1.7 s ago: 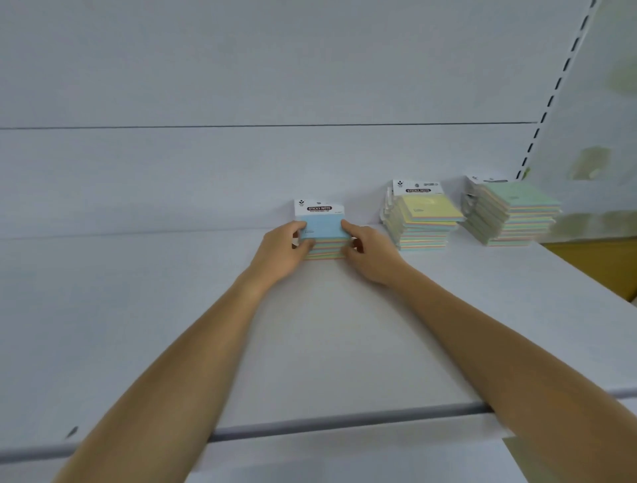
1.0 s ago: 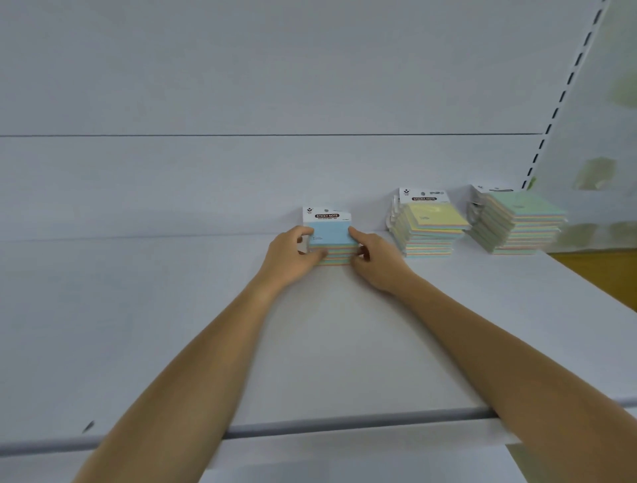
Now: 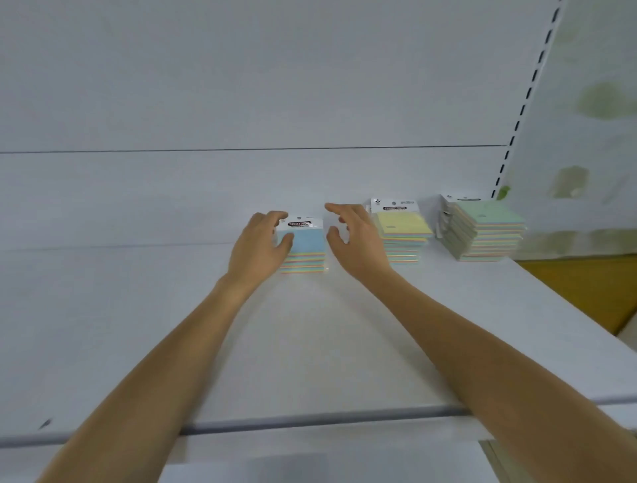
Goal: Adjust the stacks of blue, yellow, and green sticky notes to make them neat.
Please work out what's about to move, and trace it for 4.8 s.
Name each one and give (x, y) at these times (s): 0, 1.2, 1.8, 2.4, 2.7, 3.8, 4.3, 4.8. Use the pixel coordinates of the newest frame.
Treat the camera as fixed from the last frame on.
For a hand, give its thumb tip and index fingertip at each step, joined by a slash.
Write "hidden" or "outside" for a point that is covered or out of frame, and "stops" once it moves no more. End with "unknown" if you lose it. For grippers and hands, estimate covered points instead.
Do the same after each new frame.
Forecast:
left hand: (290, 234)/(285, 213) (383, 232)/(381, 223) (386, 242)/(370, 226) (386, 259)/(372, 234) (385, 259)/(373, 234) (384, 238)/(376, 232) (384, 236)/(376, 223) (384, 230)/(378, 221)
right hand: (334, 225)/(327, 202) (426, 240)/(421, 218) (422, 245)/(421, 217) (416, 256)/(412, 238) (419, 257)/(411, 238) (426, 233)/(418, 256) (422, 238)/(408, 231) (424, 230)/(417, 220)

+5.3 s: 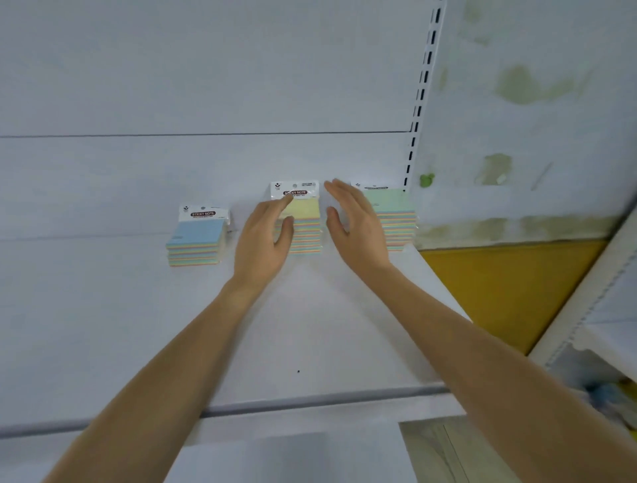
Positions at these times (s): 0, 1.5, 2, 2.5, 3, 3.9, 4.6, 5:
green-topped stack of sticky notes: (392, 216) (379, 216) (377, 218) (378, 218) (382, 218) stops
left hand: (288, 218)/(288, 196) (383, 244)/(359, 216) (368, 244)/(351, 223) (371, 237)/(361, 225) (370, 237)/(369, 232) (372, 221)/(361, 220) (368, 213)/(357, 204) (370, 209)/(361, 207)
right hand: (333, 208)/(327, 183) (404, 245)/(398, 227) (406, 244)/(400, 227) (405, 237)/(391, 235) (408, 234)/(397, 234) (410, 222)/(404, 221) (412, 212)/(417, 202) (414, 209)/(413, 205)

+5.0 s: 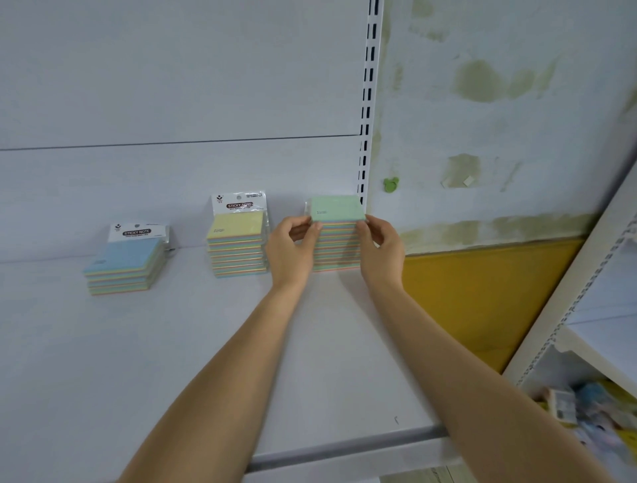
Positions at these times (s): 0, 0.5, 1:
left hand: (316, 222)/(307, 219) (320, 242)/(303, 221) (323, 266)/(307, 242)
right hand: (363, 220)/(365, 215) (363, 231)/(365, 215) (357, 260)/(358, 240)

